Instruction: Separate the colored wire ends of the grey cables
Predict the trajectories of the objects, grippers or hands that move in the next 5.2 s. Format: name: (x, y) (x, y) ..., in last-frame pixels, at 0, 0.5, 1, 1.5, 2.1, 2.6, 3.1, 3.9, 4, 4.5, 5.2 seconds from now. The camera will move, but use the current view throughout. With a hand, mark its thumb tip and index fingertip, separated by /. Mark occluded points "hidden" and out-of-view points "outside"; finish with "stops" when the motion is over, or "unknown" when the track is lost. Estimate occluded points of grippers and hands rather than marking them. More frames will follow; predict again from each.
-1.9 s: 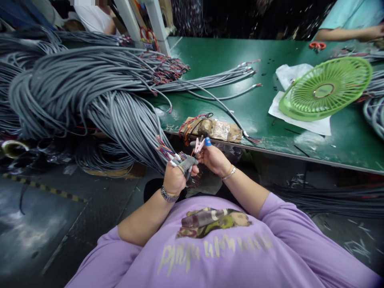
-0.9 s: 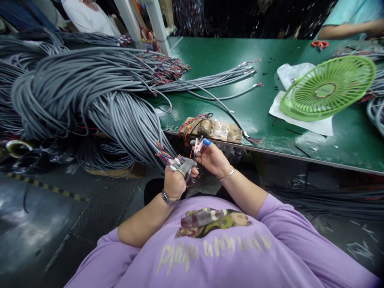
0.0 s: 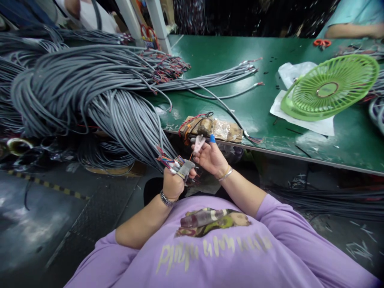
grey cable bundle with colored wire ends: (136, 123) (136, 124) (136, 123) (136, 123) (132, 131) (124, 135) (121, 130) (124, 134) (123, 130) (127, 126) (130, 125)
left hand: (192, 162)/(192, 166) (193, 156)/(193, 160) (194, 159)/(194, 162) (191, 165)/(191, 168) (191, 173)/(191, 161) (198, 184)/(197, 172) (179, 168)/(185, 164) (197, 176)/(199, 176) (199, 176)/(197, 180) (192, 167)/(191, 175) (194, 168)/(192, 179)
right hand: (208, 134)/(197, 142) (204, 138)/(202, 146) (202, 133)/(197, 141) (210, 137)/(202, 146) (214, 153)/(213, 155) (188, 185)/(187, 174) (202, 165)/(201, 165) (192, 170)/(194, 169) (194, 168)/(198, 166) (191, 165)/(198, 166) (191, 163)/(196, 164)

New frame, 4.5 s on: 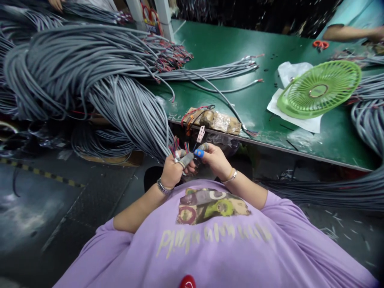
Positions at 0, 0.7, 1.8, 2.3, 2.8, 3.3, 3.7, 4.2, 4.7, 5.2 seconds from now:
grey cable bundle with colored wire ends: (136, 112) (138, 112) (140, 110) (140, 110) (140, 109) (143, 108) stops
left hand: (195, 154)/(192, 162) (196, 155)/(193, 165) (191, 153)/(191, 158) (190, 151)/(191, 158) (189, 152)/(188, 159) (198, 154)/(194, 159) (201, 150)/(196, 156) (201, 152)/(197, 159) (199, 148)/(196, 155) (198, 149)/(196, 156)
right hand: (194, 152)/(199, 154) (194, 151)/(198, 153) (194, 151)/(198, 154) (194, 153)/(198, 156) (199, 157)/(200, 159) (203, 131)/(200, 139) (207, 122)/(196, 134) (210, 123)/(196, 134) (207, 124)/(198, 136) (207, 122)/(196, 132)

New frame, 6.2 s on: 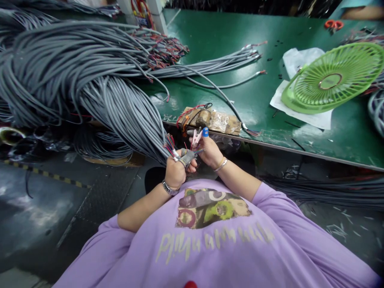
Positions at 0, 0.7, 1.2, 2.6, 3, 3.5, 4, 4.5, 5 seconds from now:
left hand: (193, 152)/(193, 159) (191, 155)/(192, 162) (192, 151)/(192, 157) (190, 151)/(189, 156) (190, 152)/(189, 157) (190, 157)/(190, 163) (194, 159)/(192, 166) (192, 157)/(190, 165) (197, 151)/(195, 158)
right hand: (205, 125)/(195, 137) (205, 126)/(194, 136) (203, 126)/(196, 138) (203, 127)/(196, 138) (201, 123)/(195, 133) (200, 142)/(197, 152) (191, 154)/(194, 154) (200, 134)/(198, 142) (201, 124)/(193, 135)

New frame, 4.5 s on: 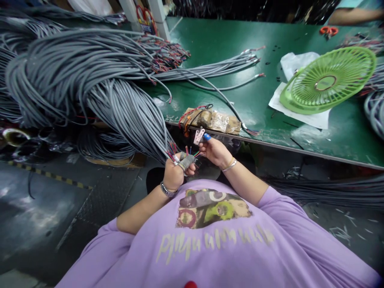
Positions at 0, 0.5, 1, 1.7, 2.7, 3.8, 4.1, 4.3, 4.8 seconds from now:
left hand: (193, 155)/(192, 163) (199, 149)/(196, 156) (200, 159)/(196, 165) (199, 159)/(198, 166) (190, 153)/(189, 160) (195, 152)/(194, 159) (198, 150)/(197, 156) (198, 149)/(196, 156) (196, 153)/(195, 160)
right hand: (202, 133)/(199, 141) (202, 123)/(194, 135) (195, 152)/(197, 153) (195, 154)/(198, 155) (200, 149)/(199, 151) (203, 124)/(193, 137) (203, 123)/(194, 135) (204, 122)/(194, 134) (202, 128)/(194, 136)

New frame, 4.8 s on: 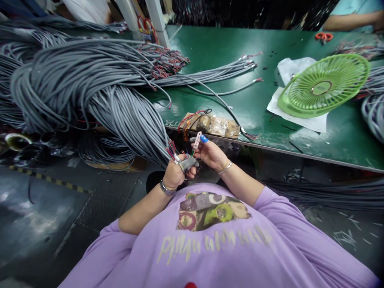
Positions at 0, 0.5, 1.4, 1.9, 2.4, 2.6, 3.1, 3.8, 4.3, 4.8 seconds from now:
left hand: (195, 158)/(195, 164) (196, 153)/(196, 160) (194, 156)/(194, 162) (196, 153)/(195, 159) (194, 157)/(194, 162) (192, 156)/(193, 161) (192, 153)/(193, 157) stops

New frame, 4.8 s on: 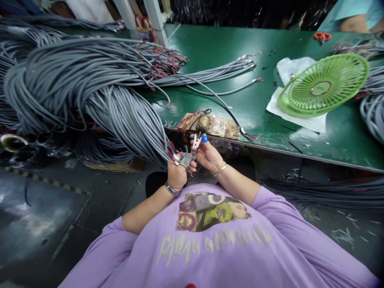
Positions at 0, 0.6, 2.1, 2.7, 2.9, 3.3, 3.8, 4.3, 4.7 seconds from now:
left hand: (191, 154)/(191, 159) (198, 165)/(195, 171) (193, 156)/(193, 161) (191, 158)/(193, 162) (190, 157)/(192, 160) (191, 153)/(193, 157) (193, 155)/(194, 159) (188, 161)/(190, 166) (193, 163)/(196, 160)
right hand: (202, 131)/(195, 140) (194, 160)/(198, 161) (201, 130)/(194, 140) (206, 129)/(195, 140) (200, 132)/(195, 139) (200, 135)/(201, 145) (202, 129)/(195, 138) (205, 140)/(196, 150) (206, 152)/(202, 153)

